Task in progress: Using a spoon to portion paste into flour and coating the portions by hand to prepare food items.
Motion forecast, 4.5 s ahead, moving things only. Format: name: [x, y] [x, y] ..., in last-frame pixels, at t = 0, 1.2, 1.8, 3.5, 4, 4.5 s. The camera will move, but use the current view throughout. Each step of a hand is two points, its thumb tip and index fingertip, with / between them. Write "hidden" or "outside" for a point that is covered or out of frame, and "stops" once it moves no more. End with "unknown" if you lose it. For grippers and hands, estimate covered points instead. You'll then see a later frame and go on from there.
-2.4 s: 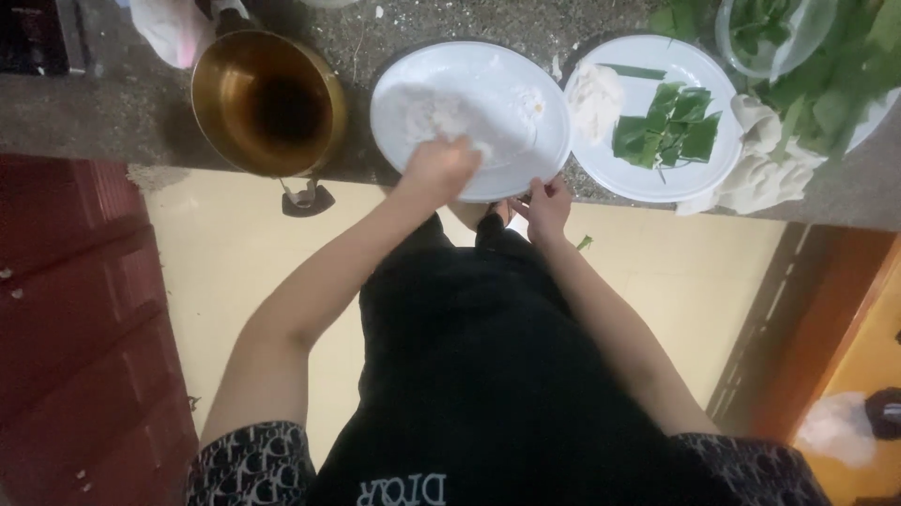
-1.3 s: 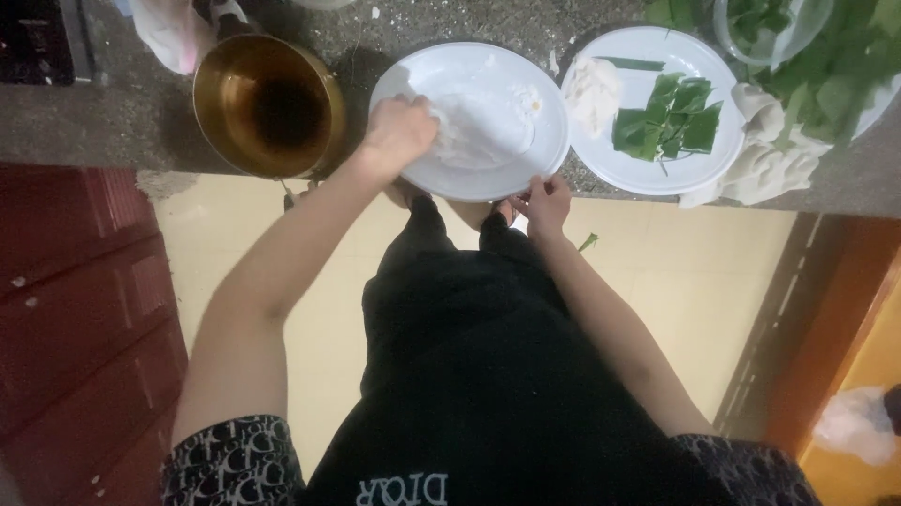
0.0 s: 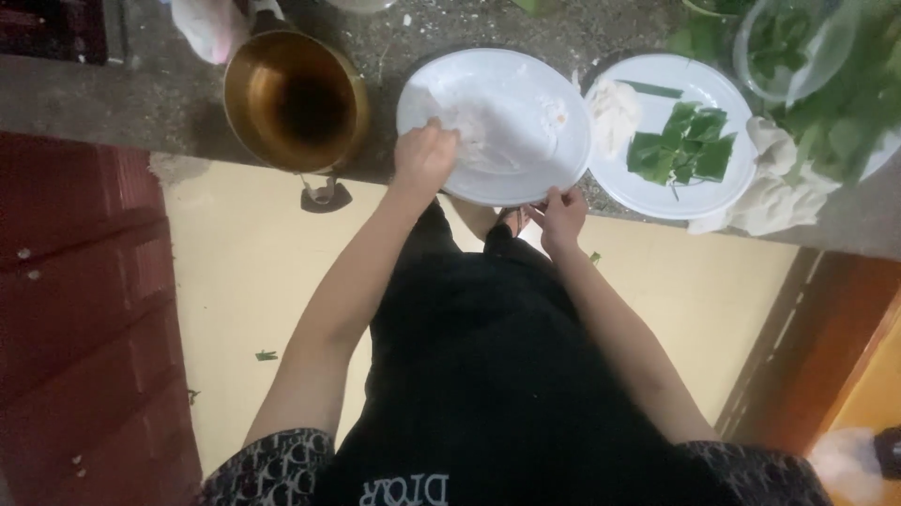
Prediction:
white plastic spoon: hidden [340, 111] hidden [506, 118] hidden hidden
left hand: [447, 140]/[441, 156] [307, 150]/[324, 138] [398, 127]/[399, 135] [491, 133]/[490, 145] outside outside
right hand: [556, 189]/[555, 188] [557, 187]/[555, 188] [558, 181]/[555, 183] [614, 291]/[614, 290] unknown

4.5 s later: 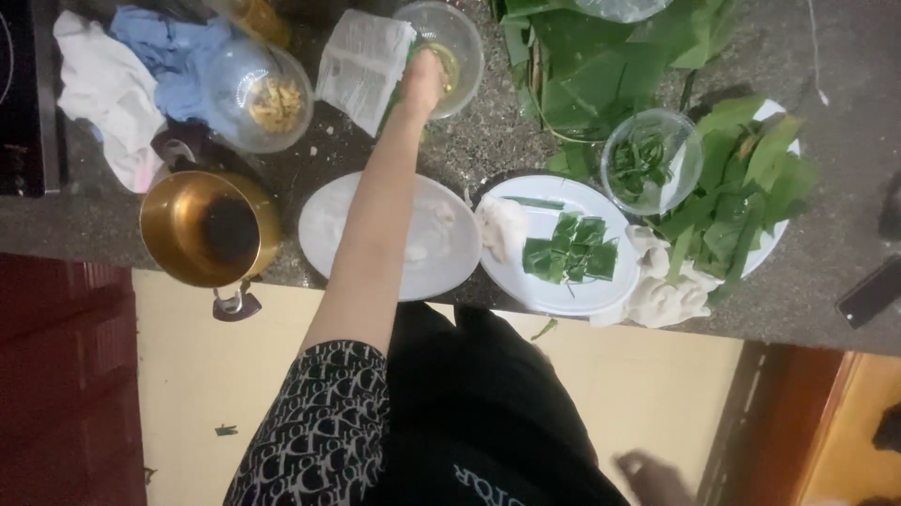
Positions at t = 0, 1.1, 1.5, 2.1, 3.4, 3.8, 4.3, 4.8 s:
small white dough portion: hidden [377, 249] [381, 249] [370, 246] [373, 242] [363, 246] [351, 251] [351, 230]
left hand: [427, 70]/[436, 76] [378, 236]/[370, 231] [374, 262]/[380, 237] [366, 246]/[364, 237] [382, 256]/[369, 251] [387, 249]/[391, 243] [350, 279]/[351, 251] [360, 267]/[355, 229]
right hand: [628, 444]/[635, 446] [510, 346]/[522, 333] [440, 291]/[447, 296] [373, 279]/[379, 250] [439, 273]/[466, 267] [441, 269]/[458, 267] stops

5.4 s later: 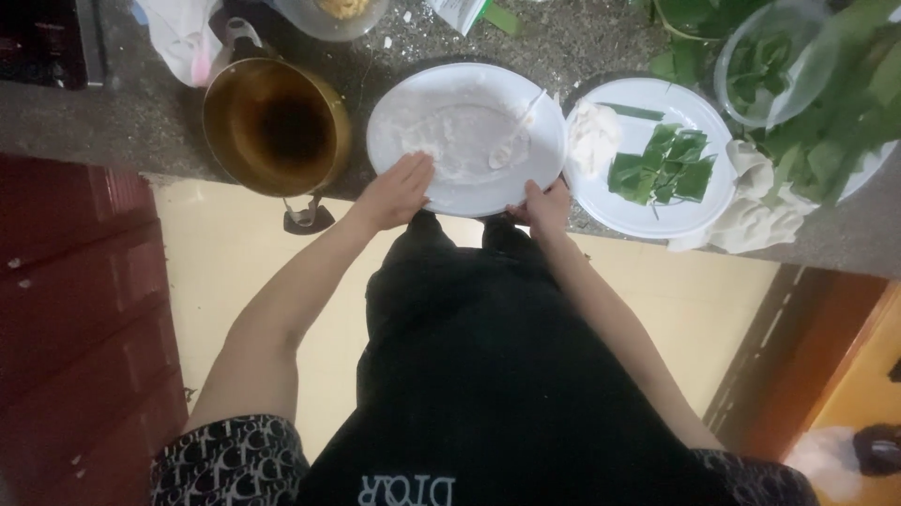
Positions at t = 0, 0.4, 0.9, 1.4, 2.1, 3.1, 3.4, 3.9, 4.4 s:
small white dough portion: [425, 150] [428, 148] [432, 155] [437, 162] [420, 160] [438, 152] [436, 163] [445, 166] [456, 157]
left hand: [429, 198]/[432, 169] [427, 179]/[431, 140] [441, 167]/[432, 148] [447, 175]/[428, 164] [429, 209]/[429, 175] [440, 175]/[437, 159] [438, 216]/[438, 173] [448, 181]/[454, 164] [463, 189]/[456, 153]

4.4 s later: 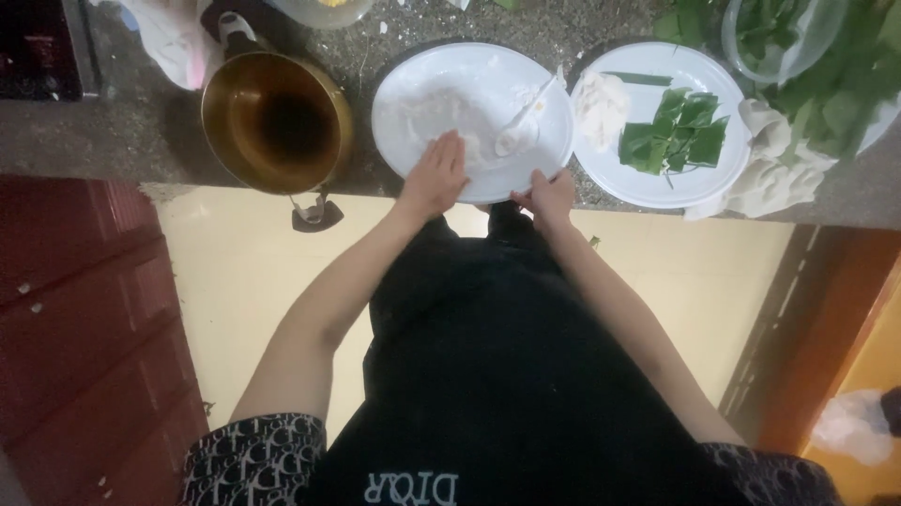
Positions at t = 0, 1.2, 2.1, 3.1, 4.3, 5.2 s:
small white dough portion: [459, 143] [456, 145] [437, 136] [449, 144] [446, 148] [448, 151]
left hand: [469, 176]/[459, 140] [450, 181]/[449, 146] [444, 192]/[448, 149] [466, 205]/[457, 151] [440, 171]/[439, 155] [474, 216]/[458, 161]

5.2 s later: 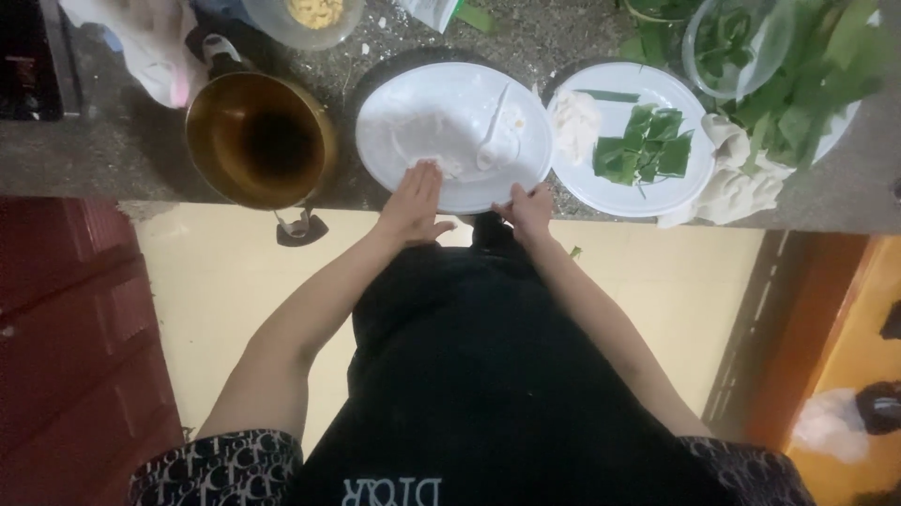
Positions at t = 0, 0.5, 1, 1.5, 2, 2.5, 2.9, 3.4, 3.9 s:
small white dough portion: [428, 164] [437, 171] [421, 141] [433, 141] [417, 156] [429, 154] [450, 156] [422, 145] [435, 156]
left hand: [454, 227]/[437, 174] [437, 187]/[430, 171] [436, 191]/[427, 149] [435, 148]/[431, 142] [425, 204]/[422, 161] [436, 159]/[431, 154] [447, 164]/[442, 139] [424, 150]/[421, 145] [449, 184]/[430, 165]

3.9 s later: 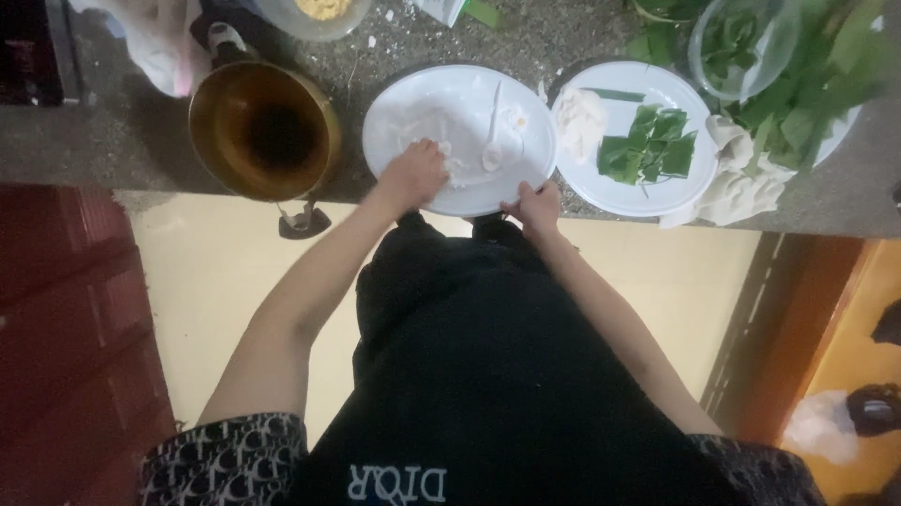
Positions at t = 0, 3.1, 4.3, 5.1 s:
small white dough portion: [441, 149] [410, 143] [422, 145] [402, 135]
left hand: [454, 177]/[435, 158] [415, 145]/[410, 134] [423, 140]/[412, 127] [413, 185]/[414, 150]
right hand: [527, 180]/[537, 183] [394, 418]/[405, 408] [546, 224]/[555, 215] [487, 219]/[495, 215]

